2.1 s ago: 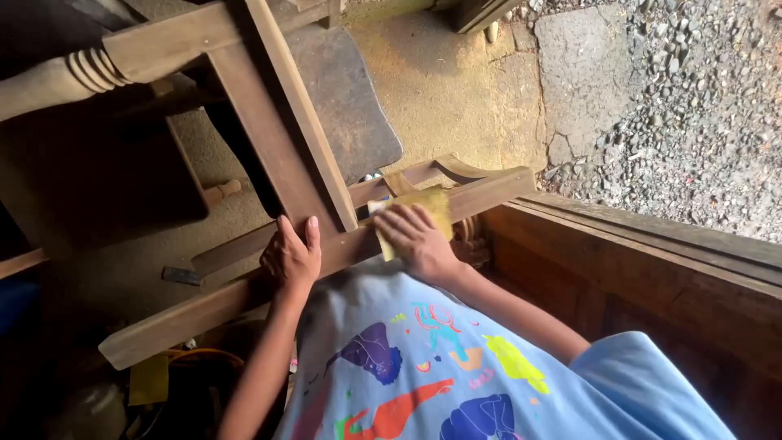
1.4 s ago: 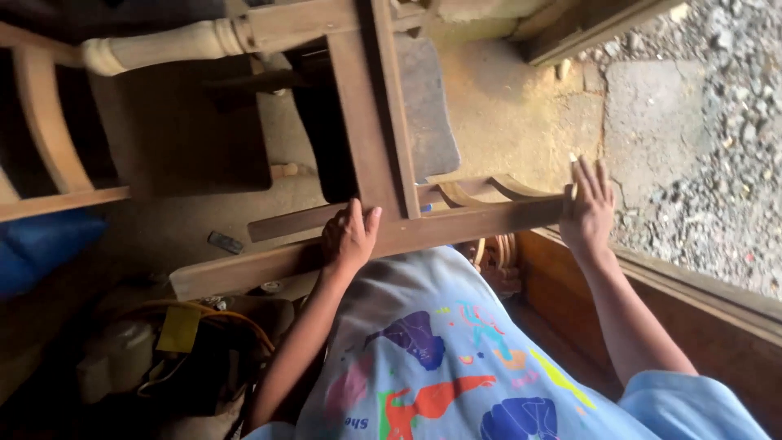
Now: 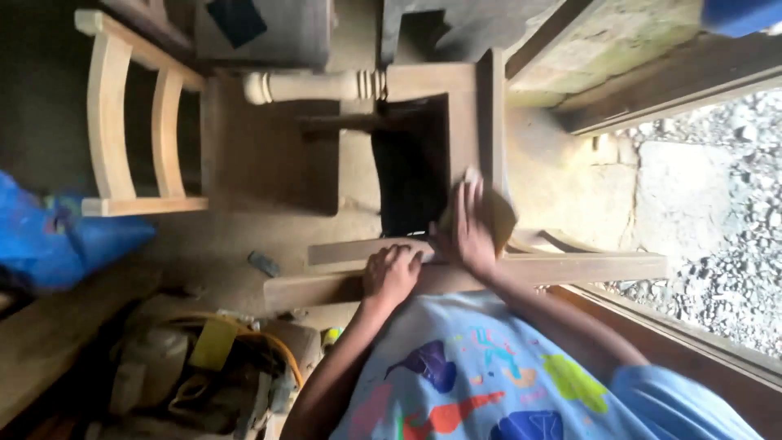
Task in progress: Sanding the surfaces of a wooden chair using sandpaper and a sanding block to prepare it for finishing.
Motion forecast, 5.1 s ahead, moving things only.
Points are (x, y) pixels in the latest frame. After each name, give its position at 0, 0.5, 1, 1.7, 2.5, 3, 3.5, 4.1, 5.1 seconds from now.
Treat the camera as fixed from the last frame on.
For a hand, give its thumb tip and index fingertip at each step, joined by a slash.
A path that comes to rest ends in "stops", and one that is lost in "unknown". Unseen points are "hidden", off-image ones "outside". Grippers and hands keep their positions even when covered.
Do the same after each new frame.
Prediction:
wooden chair with turned front legs: (464, 171) (466, 173) (463, 159) (460, 186) (468, 166) (468, 187) (462, 185) (466, 176) (462, 172)
folded yellow-backed sandpaper: (489, 214) (494, 225) (476, 203) (474, 146) (491, 211) (487, 152) (490, 104) (482, 222) (483, 210)
left hand: (421, 254)/(410, 254) (415, 327)/(429, 315) outside (405, 261)/(400, 259) (411, 255)/(397, 257) (406, 254)/(392, 256) (400, 251)/(388, 254) (401, 252)/(389, 256) (399, 251)/(391, 264)
right hand: (426, 229)/(457, 187) (429, 237)/(461, 200) (438, 214)/(452, 179) (434, 151)/(453, 115) (443, 223)/(448, 181) (440, 184)/(435, 150) (443, 136)/(436, 108) (445, 248)/(432, 218) (433, 222)/(446, 190)

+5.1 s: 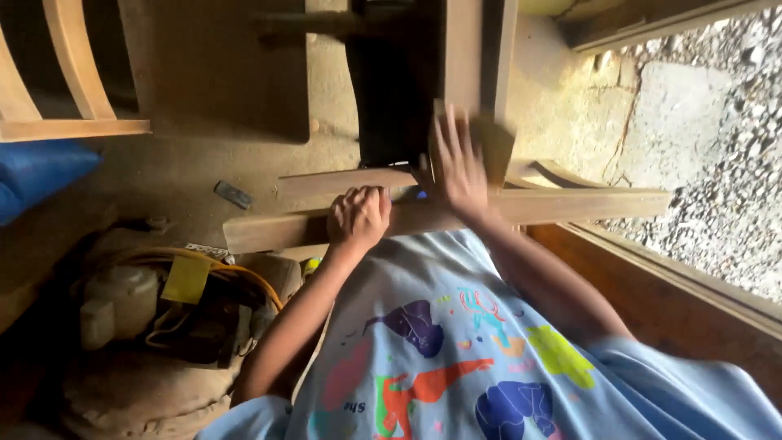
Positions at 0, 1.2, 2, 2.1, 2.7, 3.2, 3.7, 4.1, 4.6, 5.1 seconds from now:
wooden chair with turned front legs: (462, 98) (463, 135) (494, 101) (494, 97) (509, 95) (502, 87) (510, 96) (511, 89) (511, 72) (504, 85)
folded yellow-backed sandpaper: (485, 147) (475, 28) (458, 162) (463, 177) (499, 151) (492, 96) (488, 60) (510, 135) (516, 89) (512, 88)
left hand: (385, 194)/(376, 209) (390, 195)/(381, 202) (501, 190)/(502, 179) (518, 203)/(523, 168) (548, 145)/(538, 110) (528, 101)/(545, 60) (536, 67)/(534, 23) (547, 131)/(541, 97) (555, 83)/(554, 42) (562, 87)/(554, 46)
right hand: (425, 160)/(442, 120) (438, 52)/(455, 4) (603, 143)/(607, 123) (596, 163)/(601, 145) (585, 178)/(579, 169) (576, 178)/(573, 165) (586, 178)/(582, 166) stops

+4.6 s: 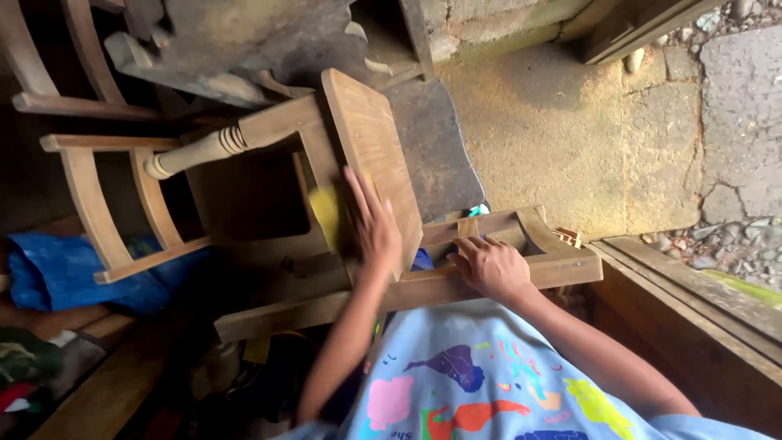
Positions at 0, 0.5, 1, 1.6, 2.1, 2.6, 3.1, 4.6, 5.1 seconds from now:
wooden chair with turned front legs: (348, 189) (346, 200) (353, 206) (348, 214) (361, 214) (363, 222) (332, 240) (335, 223) (328, 222)
folded yellow-backed sandpaper: (334, 213) (329, 214) (315, 170) (318, 180) (306, 163) (319, 214) (359, 325) (355, 236) (363, 258)
left hand: (383, 192)/(359, 167) (388, 195)/(360, 170) (373, 161)/(350, 134) (377, 168)/(360, 142) (365, 149)/(352, 124) (377, 198)/(357, 171) (355, 331)/(362, 314) (312, 287)/(315, 296) (309, 288)/(310, 295)
right hand: (455, 258)/(459, 243) (452, 261)/(455, 244) (450, 261)/(455, 249) (449, 265)/(455, 248) (449, 260)/(456, 252) (449, 263)/(453, 251) (407, 309)/(408, 266) (359, 244)/(330, 219) (368, 267)/(336, 251)

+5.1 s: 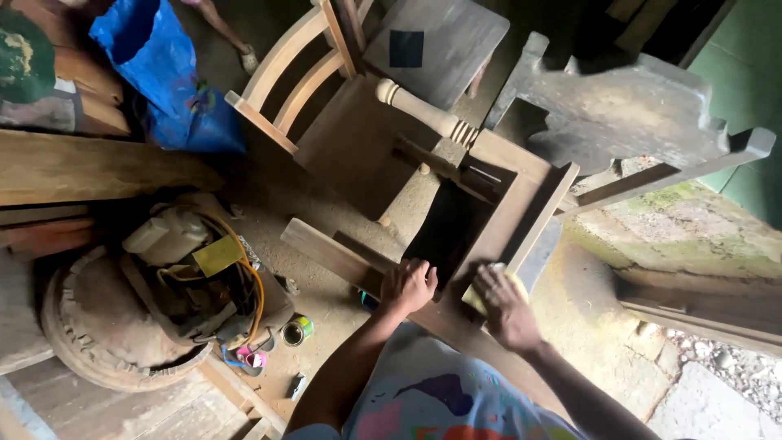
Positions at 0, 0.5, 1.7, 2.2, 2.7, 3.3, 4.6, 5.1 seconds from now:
folded yellow-backed sandpaper: (494, 290) (494, 291) (553, 235) (526, 254) (510, 290) (486, 284) (468, 290) (452, 289)
left hand: (435, 271)/(424, 276) (440, 263)/(430, 269) (432, 265)/(423, 269) (430, 263)/(422, 266) (430, 267)/(421, 268) (431, 267)/(422, 273) (426, 260)/(421, 268) (422, 260)/(420, 259)
right hand: (487, 298)/(480, 267) (496, 296)/(483, 272) (567, 191)/(567, 177) (536, 168)/(544, 173) (514, 261)/(522, 270) (461, 293)/(456, 266) (459, 272)/(459, 247) (436, 307)/(437, 273)

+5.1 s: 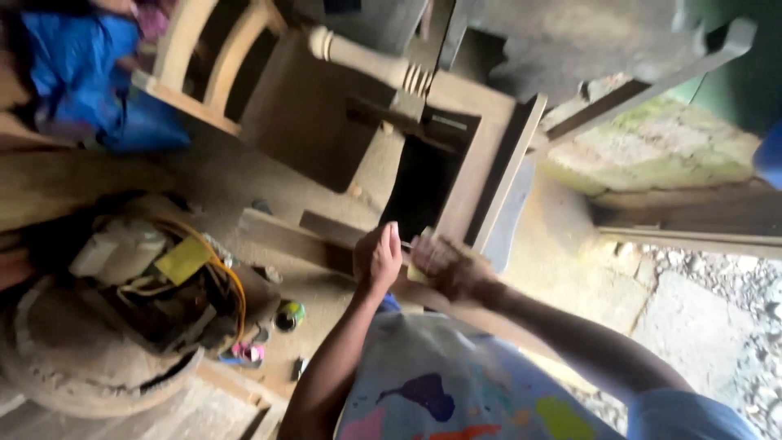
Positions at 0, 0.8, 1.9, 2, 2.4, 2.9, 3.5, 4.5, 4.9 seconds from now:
wooden chair with turned front legs: (467, 202) (499, 195) (465, 201) (464, 206) (463, 207) (463, 206) (461, 204) (456, 199) (458, 208)
folded yellow-backed sandpaper: (434, 254) (487, 267) (314, 225) (323, 236) (288, 224) (273, 223) (292, 225) (371, 240) (299, 185)
left hand: (397, 229)/(395, 228) (482, 267)/(466, 271) (330, 247)/(332, 238) (345, 252)/(345, 244) (313, 238)/(313, 233) (308, 235)/(305, 231) (317, 236)/(311, 232) (375, 268)/(362, 269) (289, 217)/(296, 233)
right hand: (420, 276)/(415, 241) (508, 271)/(505, 267) (517, 284)/(515, 281) (515, 284)/(513, 282) (514, 283)/(512, 282) (516, 284)/(511, 284) (516, 281)/(513, 280) (514, 278)/(511, 277) (484, 285)/(503, 252)

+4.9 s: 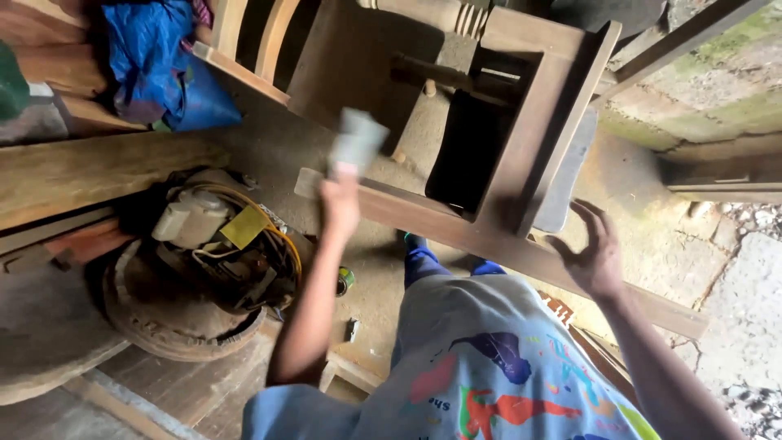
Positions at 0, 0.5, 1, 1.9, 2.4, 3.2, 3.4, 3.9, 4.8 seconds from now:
wooden chair with turned front legs: (519, 159) (520, 164) (515, 162) (512, 163) (506, 164) (500, 150) (506, 159) (493, 166) (493, 166)
folded yellow-backed sandpaper: (357, 142) (674, 291) (680, 324) (725, 333) (644, 318) (469, 256) (518, 275) (585, 311) hidden
left hand: (348, 173)/(354, 191) (453, 231)/(453, 210) (471, 221)/(448, 218) (487, 223)/(461, 222) (469, 217)/(445, 220) (364, 182)/(345, 187) (334, 160)/(326, 175) (368, 186)/(369, 166) unknown
right hand: (548, 238)/(570, 203) (657, 279)/(675, 258) (661, 325)/(692, 300) (665, 346)/(731, 316) (616, 326)/(634, 290) (466, 266)/(474, 237) (502, 274)/(517, 257) (546, 295)/(582, 286) (484, 228)/(481, 218)

